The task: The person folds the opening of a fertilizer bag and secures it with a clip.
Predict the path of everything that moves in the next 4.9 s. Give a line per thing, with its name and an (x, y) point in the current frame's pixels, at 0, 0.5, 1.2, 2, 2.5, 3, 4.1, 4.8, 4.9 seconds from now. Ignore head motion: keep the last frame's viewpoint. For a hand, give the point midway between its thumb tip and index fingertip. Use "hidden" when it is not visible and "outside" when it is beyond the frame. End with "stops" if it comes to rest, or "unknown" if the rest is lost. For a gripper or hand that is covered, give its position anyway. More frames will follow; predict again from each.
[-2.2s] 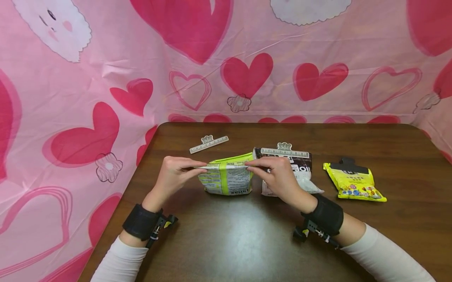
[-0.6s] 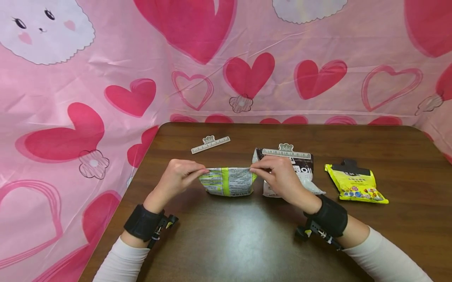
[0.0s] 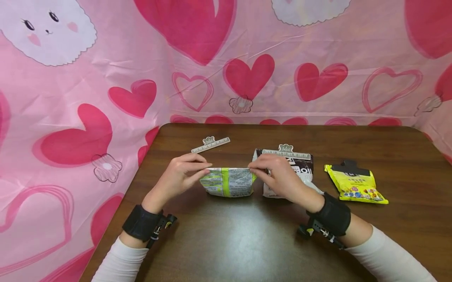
left hand: (208, 172) (218, 172) (219, 173) (219, 176) (219, 177) (216, 179) (213, 177) (209, 178) (209, 178)
right hand: (246, 171) (240, 169) (223, 170) (225, 174) (226, 175) (232, 176) (238, 176) (249, 178) (250, 178)

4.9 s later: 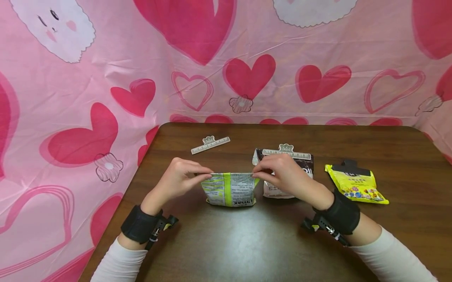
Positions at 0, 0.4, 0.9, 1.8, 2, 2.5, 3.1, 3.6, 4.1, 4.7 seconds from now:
left hand: (209, 178) (205, 177) (207, 175) (202, 134) (204, 136) (206, 139) (208, 141) (209, 141) (208, 143) (211, 137)

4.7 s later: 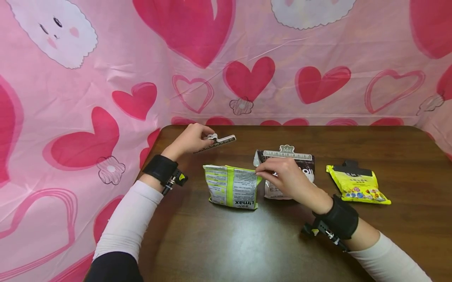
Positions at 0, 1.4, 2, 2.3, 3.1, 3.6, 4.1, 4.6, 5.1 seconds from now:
white piano-key clip: (215, 143) (216, 158) (216, 165) (221, 169) (227, 174) (229, 175) (232, 176) stops
left hand: (211, 139) (213, 153) (215, 160) (221, 163) (228, 167) (230, 168) (232, 170) (231, 173) (232, 174)
right hand: (254, 176) (254, 176) (254, 176) (254, 177) (254, 179) (256, 180) stops

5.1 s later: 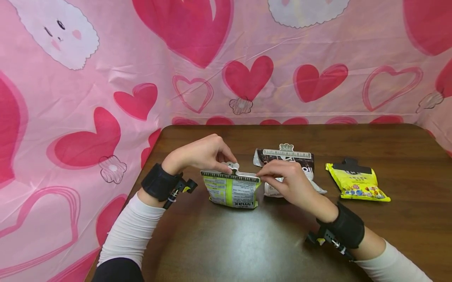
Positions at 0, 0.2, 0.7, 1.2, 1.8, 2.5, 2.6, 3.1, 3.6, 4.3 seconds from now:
green and white fertilizer bag: (232, 190) (232, 190) (231, 190) (230, 191) (221, 190) (217, 181) stops
white piano-key clip: (230, 175) (230, 175) (230, 175) (227, 176) (219, 174) (216, 159) stops
left hand: (231, 171) (230, 171) (228, 174) (213, 182) (204, 179) (203, 161) stops
right hand: (256, 179) (256, 179) (255, 178) (251, 182) (239, 179) (233, 161) stops

